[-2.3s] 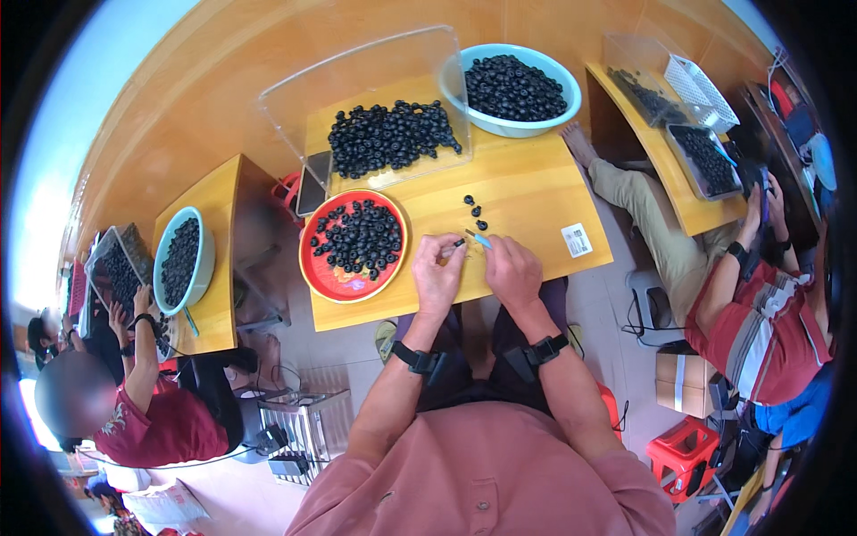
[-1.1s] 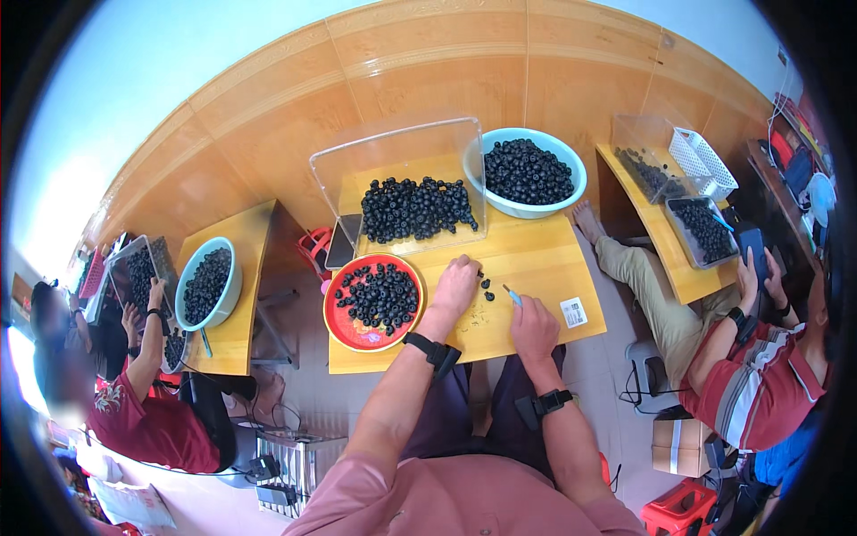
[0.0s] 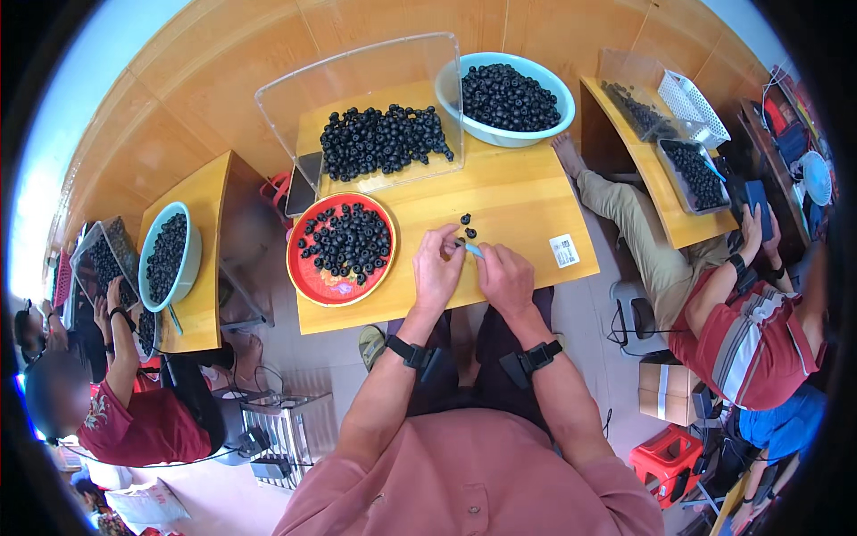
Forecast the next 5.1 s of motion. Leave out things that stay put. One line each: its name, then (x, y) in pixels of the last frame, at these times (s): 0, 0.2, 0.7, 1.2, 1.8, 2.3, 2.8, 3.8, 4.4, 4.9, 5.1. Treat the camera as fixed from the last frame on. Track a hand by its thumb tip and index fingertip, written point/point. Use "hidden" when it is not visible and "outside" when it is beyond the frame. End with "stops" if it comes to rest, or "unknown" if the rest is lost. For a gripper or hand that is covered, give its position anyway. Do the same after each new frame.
blue-handled craft knife: (473, 249) (473, 249) (473, 250) (473, 248) (481, 243) (480, 243) (481, 244) (473, 251) (476, 242) (487, 240) (490, 239)
left hand: (460, 247)/(455, 227) (460, 248)/(456, 227) (461, 249)/(457, 230) (464, 250)/(455, 233) (462, 246)/(452, 232) (460, 246)/(453, 239) (461, 245)/(451, 234) (462, 249)/(456, 234) (458, 246)/(451, 234) (392, 235)/(390, 223) (461, 237)/(452, 228)
right hand: (480, 255)/(484, 249) (479, 255)/(485, 253) (479, 254)/(485, 253) (479, 254)/(486, 253) (486, 250)/(492, 248) (486, 251)/(491, 247) (487, 251)/(491, 247) (480, 256)/(486, 252) (482, 252)/(487, 247) (491, 247)/(497, 240) (493, 246)/(499, 239)

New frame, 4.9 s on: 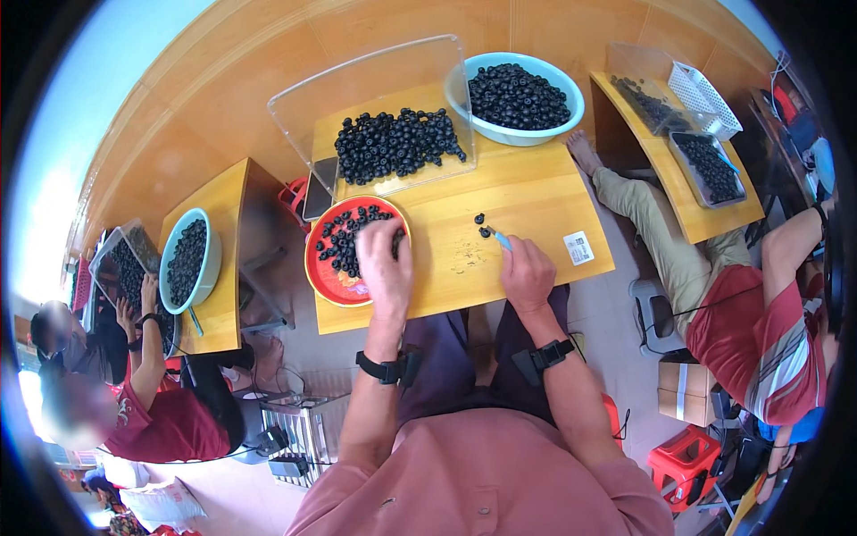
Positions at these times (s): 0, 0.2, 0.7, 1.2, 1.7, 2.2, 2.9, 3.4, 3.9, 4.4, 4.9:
blue-handled craft knife: (502, 240) (505, 239) (502, 239) (502, 240) (502, 240) (493, 247) (484, 254) (490, 247) (494, 245) (503, 242) (501, 243)
small black bead: (483, 232) (483, 232) (476, 238) (467, 239) (458, 240) (468, 249) (469, 250) (468, 249) (460, 250) hidden hidden
left hand: (408, 237)/(405, 225) (476, 238)/(468, 229) (480, 243)/(477, 232) (462, 246)/(474, 230) (464, 246)/(460, 236) (473, 254)/(464, 241) (473, 254)/(461, 243) (472, 255)/(456, 250) (462, 255)/(457, 247) (454, 236)/(449, 225) (479, 225)/(470, 218)
right hand: (506, 247)/(511, 240) (508, 245)/(514, 239) (507, 247)/(513, 240) (507, 247)/(512, 242) (507, 248)/(511, 241) (500, 254)/(504, 248) (492, 260)/(496, 252) (497, 254)/(501, 248) (501, 253)/(506, 247) (508, 249)/(511, 241) (507, 250)/(511, 241)

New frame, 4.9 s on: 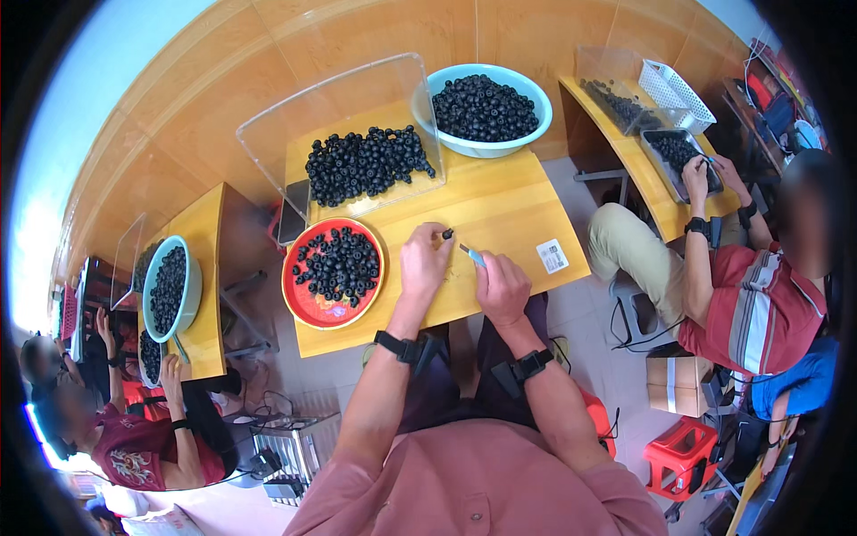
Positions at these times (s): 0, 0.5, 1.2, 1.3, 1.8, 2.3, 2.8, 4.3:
blue-handled craft knife: (474, 256) (471, 258) (455, 267) (456, 267) (462, 260) (466, 257) (464, 258) (455, 270)
small black bead: (447, 233) (442, 263) stops
left hand: (451, 239)/(442, 232) (447, 269)/(440, 254) (446, 270)/(437, 249) (446, 270)/(437, 249) (447, 268)/(434, 256) (443, 268)/(436, 261) (446, 272)/(436, 265) (444, 272)/(435, 256)
right hand: (480, 262)/(484, 253) (478, 264)/(480, 256) (466, 272)/(469, 265) (465, 272)/(469, 265) (471, 266)/(476, 264) (473, 264)/(477, 258) (474, 266)/(477, 259) (464, 274)/(467, 267)

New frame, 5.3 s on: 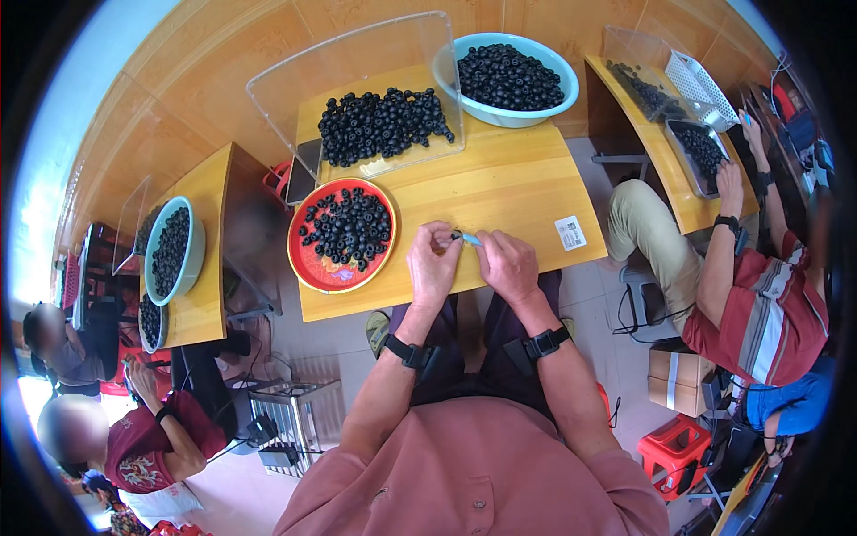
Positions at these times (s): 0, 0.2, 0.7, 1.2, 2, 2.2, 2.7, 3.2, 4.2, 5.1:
blue-handled craft knife: (470, 240) (471, 240) (482, 229) (485, 226) (496, 222) (509, 233) stops
red floral plate: (341, 234) (341, 234) (341, 234) (347, 230) (359, 242) (376, 246) (468, 209) (592, 84) (546, 43) (594, 35)
batch of black beads: (348, 226) (348, 226) (348, 226) (354, 223) (368, 234) (385, 234) (474, 201) (595, 81) (526, 56) hidden
left hand: (459, 239)/(445, 226) (459, 240)/(446, 228) (456, 238)/(450, 229) (323, 253)/(298, 240) (325, 278)/(310, 266) (354, 284)/(337, 265) (416, 259)/(403, 232) (369, 251)/(368, 251) stops
right hand: (478, 244)/(481, 237) (479, 243)/(483, 239) (491, 236)/(494, 229) (492, 233)/(496, 227) (494, 231)/(498, 212) (460, 264)/(463, 243) (527, 222)/(514, 229) (633, 101)/(622, 110) (577, 38)/(576, 46) (626, 56)/(636, 45)

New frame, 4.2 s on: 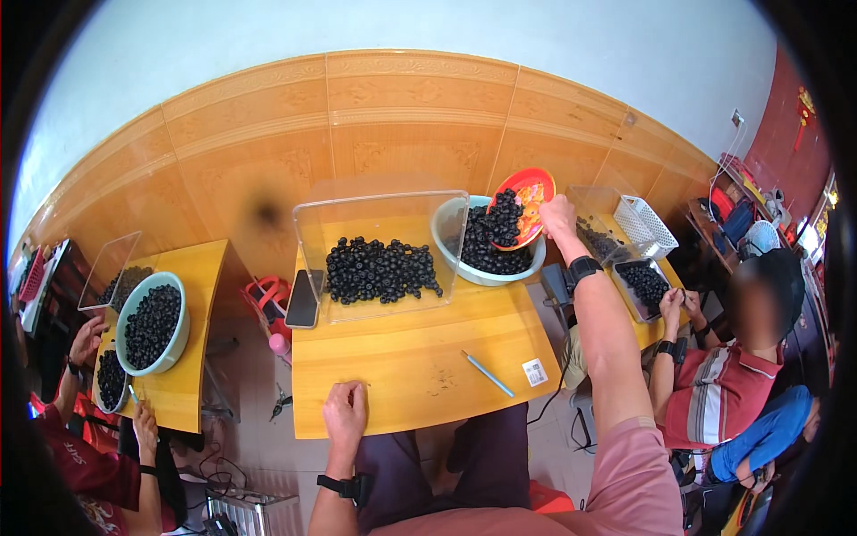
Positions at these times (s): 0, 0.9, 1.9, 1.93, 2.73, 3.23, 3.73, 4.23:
blue-handled craft knife: (489, 374) (489, 374) (489, 374) (489, 374) (474, 358) stops
red floral plate: (521, 209) (562, 204) (357, 365) stops
left hand: (360, 386)/(357, 387) (361, 384)/(359, 384) (353, 386)/(348, 383) (354, 385)/(349, 383) (309, 319)/(296, 306) (312, 295)/(293, 283) (314, 295)/(292, 287) (321, 295)/(295, 286)
right hand: (547, 206)/(545, 212) (586, 222)/(594, 211) (447, 389)/(450, 376) (455, 386)/(459, 372) (478, 367)/(484, 360) (483, 370)/(488, 363) (485, 368)/(489, 362) (489, 366)/(492, 359)

